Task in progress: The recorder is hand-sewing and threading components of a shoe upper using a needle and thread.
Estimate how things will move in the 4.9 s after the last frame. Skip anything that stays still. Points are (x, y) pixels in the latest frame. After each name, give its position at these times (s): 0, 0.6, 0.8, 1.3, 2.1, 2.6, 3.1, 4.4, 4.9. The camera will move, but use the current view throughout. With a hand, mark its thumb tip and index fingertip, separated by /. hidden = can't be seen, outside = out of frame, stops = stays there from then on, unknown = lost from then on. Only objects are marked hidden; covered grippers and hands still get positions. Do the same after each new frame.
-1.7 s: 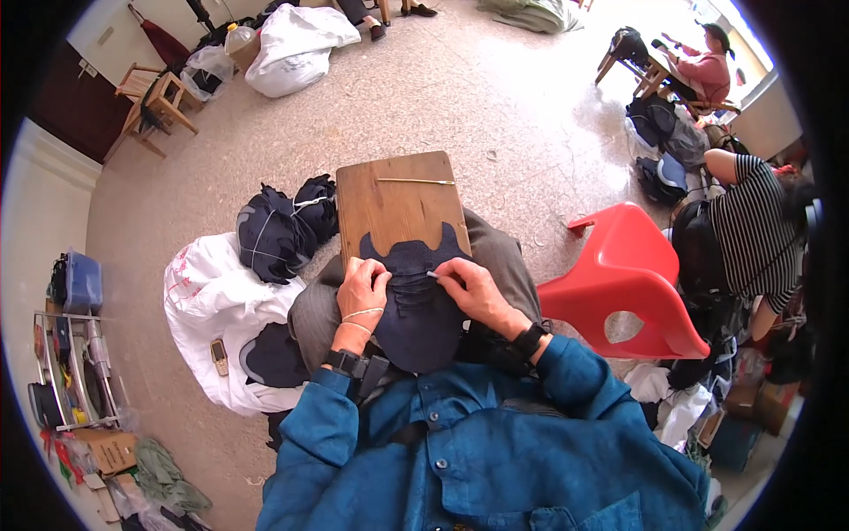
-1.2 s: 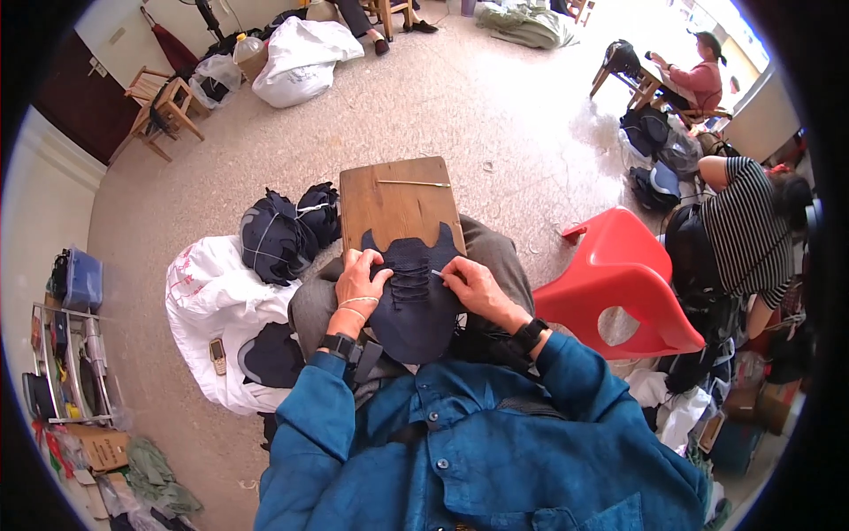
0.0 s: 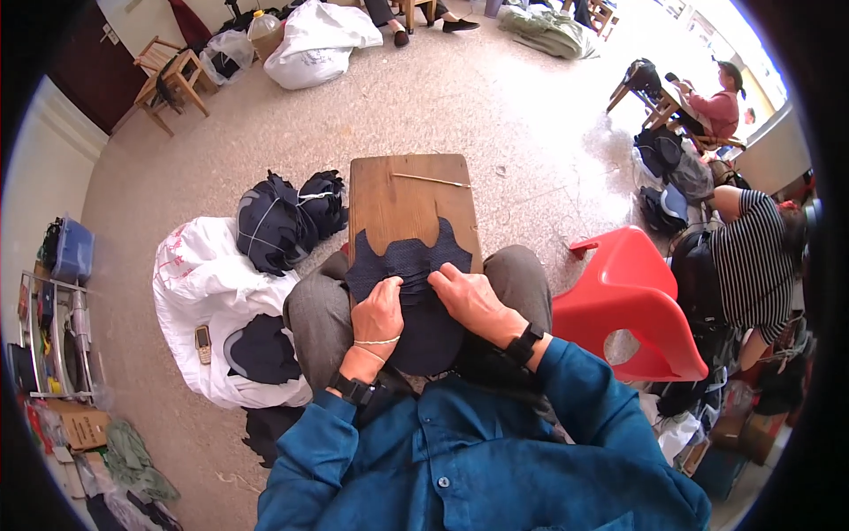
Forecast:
left hand: (397, 286)/(399, 278) (387, 290)/(385, 275) (388, 287)/(383, 272) (379, 285)/(378, 273) (398, 304)/(398, 286) (387, 307)/(389, 289) (405, 317)/(403, 315) (409, 328)/(399, 322) (409, 327)/(402, 320)
right hand: (442, 289)/(440, 283) (442, 292)/(439, 285) (440, 290)/(439, 284) (448, 286)/(443, 283) (413, 312)/(416, 306) (452, 303)/(450, 300) (450, 324)/(446, 320) (437, 330)/(439, 323) (450, 315)/(445, 310)

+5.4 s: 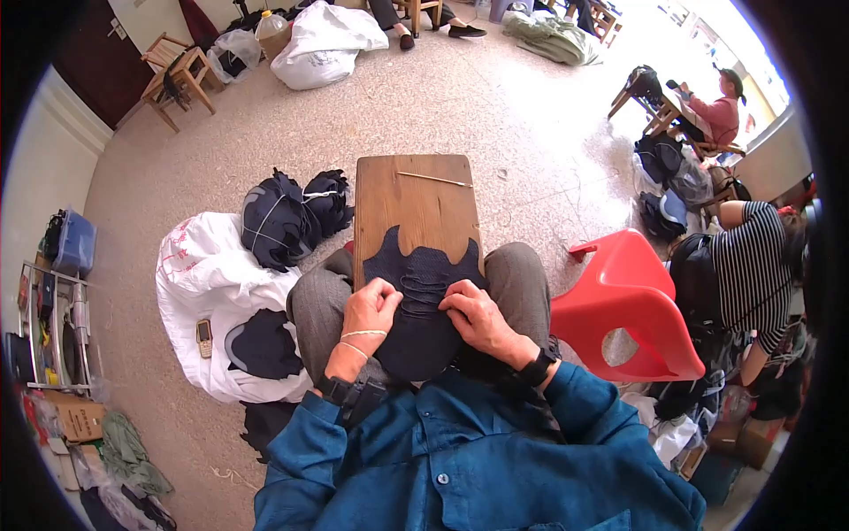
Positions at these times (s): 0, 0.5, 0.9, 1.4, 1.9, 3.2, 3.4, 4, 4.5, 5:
navy shoe upper with laces: (421, 300) (433, 297) (438, 299) (432, 302) (444, 309) (413, 330) (389, 333) (115, 414) (186, 430) (213, 429)
left hand: (401, 296)/(396, 298) (397, 282)/(395, 278) (395, 282)/(392, 280) (396, 282)/(392, 279) (396, 281)/(393, 280) (392, 339)/(389, 348) (403, 341)/(401, 346) (204, 356)/(211, 361) (253, 433)/(248, 439) (258, 453)/(260, 451)
right hand: (451, 312)/(445, 307) (449, 314)/(443, 308) (444, 301)/(440, 292) (418, 275)/(422, 275) (427, 272)/(426, 268) (474, 313)/(471, 295) (475, 309)/(470, 292) (418, 265)/(409, 245) (409, 253)/(395, 234) (410, 253)/(395, 234)

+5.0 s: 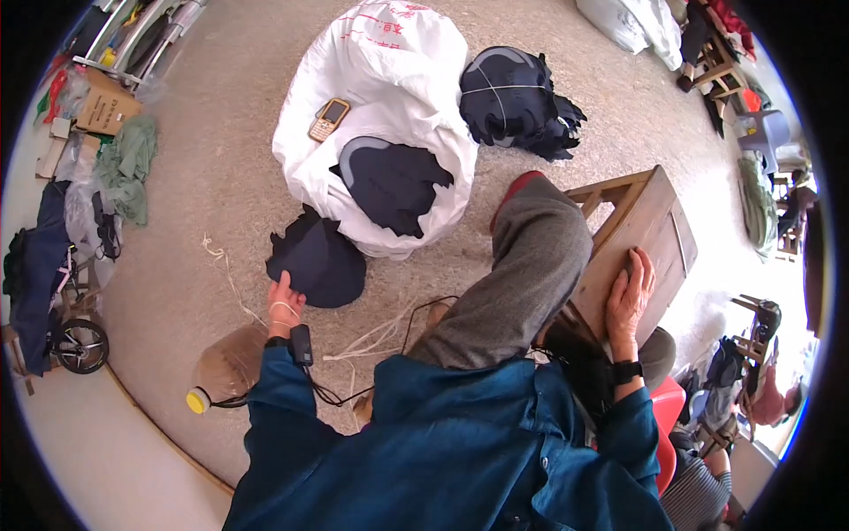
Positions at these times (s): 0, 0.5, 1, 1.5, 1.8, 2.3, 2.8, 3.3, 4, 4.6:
navy shoe upper with laces: (313, 255) (272, 239) (324, 240) (384, 305) stops
navy shoe upper without laces: (391, 183) (391, 183) (391, 183) (388, 180) (400, 180) (361, 155) (679, 305) (664, 335) (659, 319) (660, 316)
left hand: (288, 271)/(289, 268) (274, 265)/(279, 282) (357, 255)/(355, 259) (372, 214)/(364, 223) (378, 201)/(372, 209) (358, 151)/(353, 166) (638, 242)/(630, 258) (657, 252)/(647, 270) (604, 299)/(604, 289) (574, 323)/(567, 331)
right hand: (627, 275)/(635, 251) (633, 278)/(641, 255) (630, 281)/(638, 256) (623, 285)/(634, 255) (624, 285)/(635, 255) (619, 275)/(631, 250) (585, 296)/(643, 253) (654, 315)/(658, 308) (629, 345)/(639, 334) (572, 393)/(574, 390)

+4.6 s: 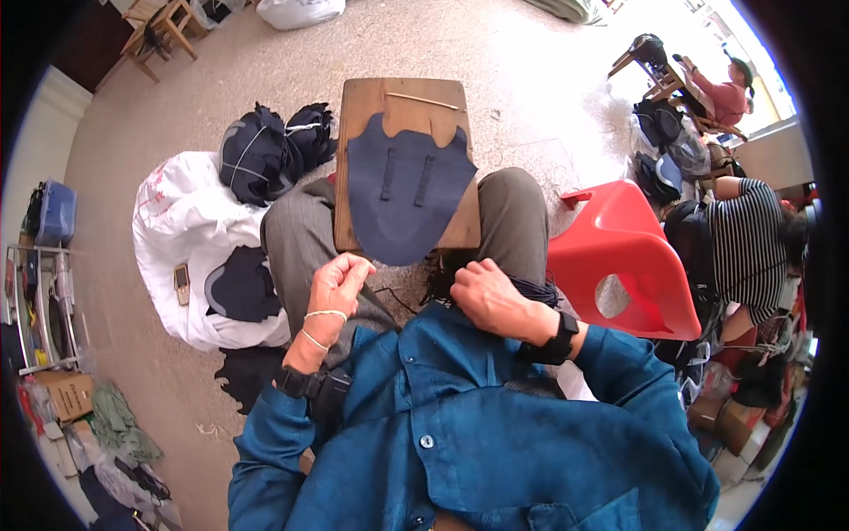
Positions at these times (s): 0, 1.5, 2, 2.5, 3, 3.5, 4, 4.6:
thin black lace cord: (405, 295) (366, 284) (384, 293) (399, 290) (411, 287) (426, 315) (420, 291) (414, 268)
left hand: (366, 264)/(374, 273) (318, 213)/(332, 240) (350, 274)/(345, 299) (376, 313)/(369, 304) (232, 269)/(231, 268) (392, 305)/(392, 286) (430, 318)/(422, 324) (381, 244)/(388, 222)
right hand: (462, 304)/(461, 300) (399, 299)/(399, 280) (415, 295)/(419, 294) (392, 296)/(378, 291) (504, 303)/(499, 312) (468, 320)/(464, 313) (450, 286)/(440, 301) (437, 253)/(437, 259)

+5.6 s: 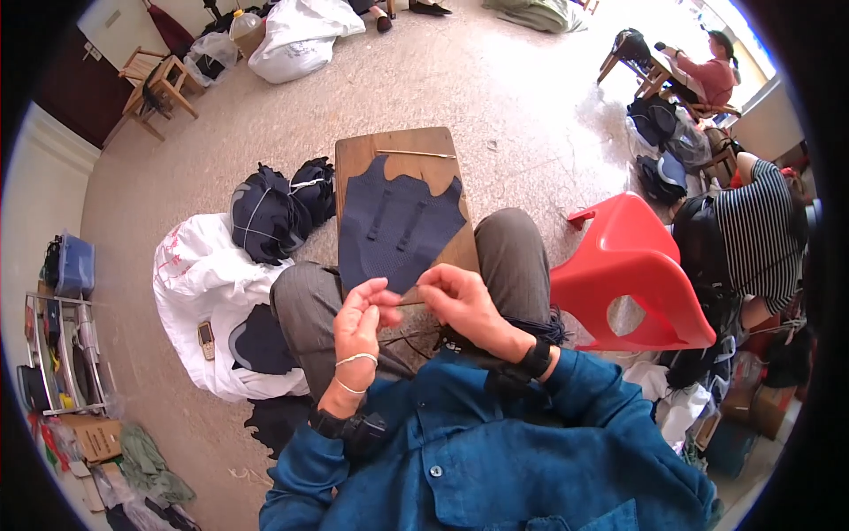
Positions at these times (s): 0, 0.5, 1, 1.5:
left hand: (377, 302)/(384, 281) (389, 297)/(394, 291) (383, 294)/(391, 294) (389, 298)/(397, 298)
right hand: (420, 288)/(417, 288) (410, 292)/(405, 296) (412, 296)/(407, 300) (411, 299)/(410, 303)

